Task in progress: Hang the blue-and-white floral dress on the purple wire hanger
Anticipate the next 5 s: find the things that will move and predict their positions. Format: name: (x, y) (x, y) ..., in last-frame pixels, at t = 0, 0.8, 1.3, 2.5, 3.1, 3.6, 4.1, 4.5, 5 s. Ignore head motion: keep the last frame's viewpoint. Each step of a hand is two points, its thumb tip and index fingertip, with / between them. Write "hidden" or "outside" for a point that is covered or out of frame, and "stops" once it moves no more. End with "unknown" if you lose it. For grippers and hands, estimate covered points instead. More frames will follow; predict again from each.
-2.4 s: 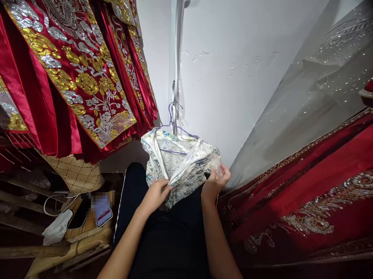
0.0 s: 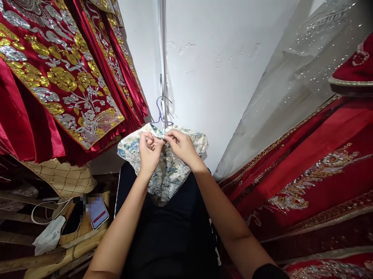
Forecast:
blue-and-white floral dress: (164, 163) (181, 160) (166, 171) (161, 205) (170, 175) (159, 170) (159, 170) (161, 171) (170, 164)
purple wire hanger: (163, 122) (173, 132) (178, 132) (164, 132) (164, 132) (164, 132) (164, 132) (169, 134) (163, 129)
left hand: (165, 140)/(153, 140) (153, 135)/(145, 122) (143, 146)/(143, 145) (164, 172)/(171, 167) (149, 187)/(139, 189) (123, 156)/(126, 153) (119, 151)/(125, 149) (139, 131)/(143, 129) (131, 129)/(133, 133)
right hand: (167, 139)/(165, 140) (239, 145)/(231, 146) (205, 157)/(200, 158) unknown

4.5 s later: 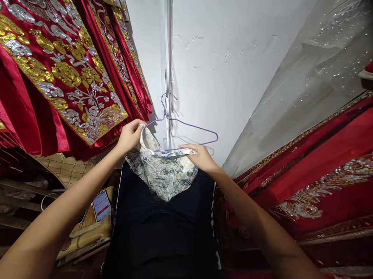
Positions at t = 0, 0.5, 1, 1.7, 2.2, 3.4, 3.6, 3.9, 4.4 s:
blue-and-white floral dress: (163, 170) (172, 163) (169, 161) (139, 183) (148, 172) (173, 159) (171, 155) (162, 154) (170, 156)
purple wire hanger: (172, 133) (166, 127) (164, 122) (134, 132) (136, 142) (173, 123) stops
left hand: (142, 129)/(147, 127) (134, 127)/(136, 131) (133, 132)/(131, 140) (139, 139)/(141, 143) (126, 135)/(127, 129) (165, 160)/(164, 167) (169, 170)/(170, 175) (167, 171)/(168, 177) (167, 181)/(167, 175)
right hand: (191, 155)/(183, 146) (205, 140)/(203, 139) unknown

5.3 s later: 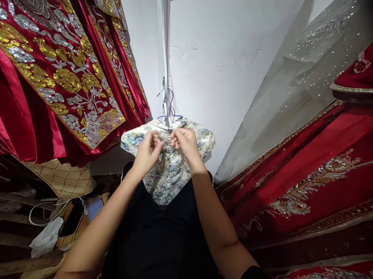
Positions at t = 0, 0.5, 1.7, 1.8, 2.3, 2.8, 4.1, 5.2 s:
blue-and-white floral dress: (167, 159) (159, 158) (169, 177) (160, 175) (166, 173) (164, 172) (169, 161) (168, 173)
purple wire hanger: (169, 117) (161, 129) (155, 129) (155, 129) (155, 129) (155, 129) (166, 120) (154, 132)
right hand: (174, 134)/(171, 138) (165, 162)/(166, 168) (176, 149)/(173, 146) (175, 144)/(171, 140) (195, 145)/(194, 146) (194, 146)/(195, 147) unknown

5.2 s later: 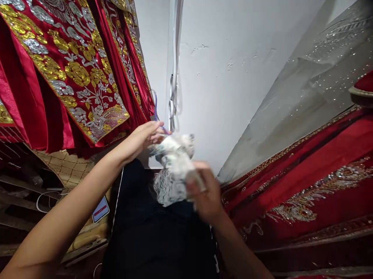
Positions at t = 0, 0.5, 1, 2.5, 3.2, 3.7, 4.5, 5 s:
blue-and-white floral dress: (174, 170) (143, 178) (163, 155) (171, 159) (170, 162) (174, 156) (176, 156) (182, 162)
purple wire hanger: (161, 129) (134, 151) (161, 115) (171, 124) (171, 124) (171, 124) (171, 124) (182, 135)
left hand: (161, 122)/(166, 126) (129, 148)/(131, 149) (155, 151)/(158, 143) (173, 156)/(160, 153) (174, 139)/(164, 135) (173, 156)/(165, 154) (177, 157)/(173, 162) (164, 141)/(150, 127)
right hand: (187, 182)/(186, 168) (184, 152)/(180, 146) (212, 119)/(208, 124) (177, 184)/(176, 185) (179, 140)/(174, 135) (180, 126)/(176, 129) (196, 125)/(191, 127) (241, 160)/(244, 160)

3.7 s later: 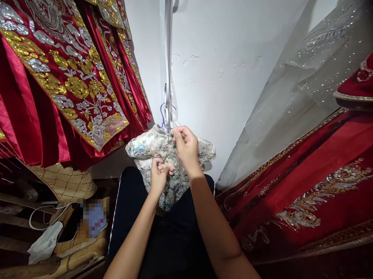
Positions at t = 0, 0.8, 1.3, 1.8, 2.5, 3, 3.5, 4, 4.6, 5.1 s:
blue-and-white floral dress: (171, 163) (173, 163) (179, 169) (163, 182) (167, 194) (162, 185) (164, 177) (163, 179) (170, 173) (168, 169)
purple wire hanger: (164, 124) (164, 124) (177, 142) (166, 141) (166, 141) (166, 141) (166, 141) (172, 142) (167, 137) (160, 129)
left hand: (170, 163)/(162, 161) (174, 164)/(171, 169) (161, 147)/(146, 135) (131, 162)/(135, 164) (166, 179)/(169, 167) (144, 191)/(138, 191) (138, 162)/(135, 165) (138, 146)/(144, 146) (135, 143)/(138, 134) (138, 133)/(140, 137)
right hand: (174, 133)/(171, 136) (190, 131)/(186, 134) (238, 164)/(241, 163) (202, 171)/(200, 172) (163, 179)/(161, 179) unknown

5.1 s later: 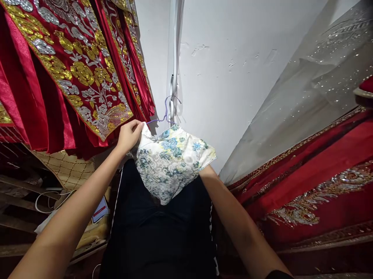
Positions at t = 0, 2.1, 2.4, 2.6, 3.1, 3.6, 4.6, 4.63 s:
blue-and-white floral dress: (170, 163) (166, 167) (160, 163) (160, 162) (168, 160) (169, 160) (173, 161) (173, 161)
purple wire hanger: (165, 122) (173, 133) (173, 126) (173, 126) (172, 133) stops
left hand: (143, 126)/(144, 129) (148, 179)/(146, 173) (148, 181)/(147, 176) (147, 182)/(148, 177) (162, 190)/(162, 183) (161, 188)/(163, 188) (172, 165)/(171, 155) (172, 159)/(170, 148)

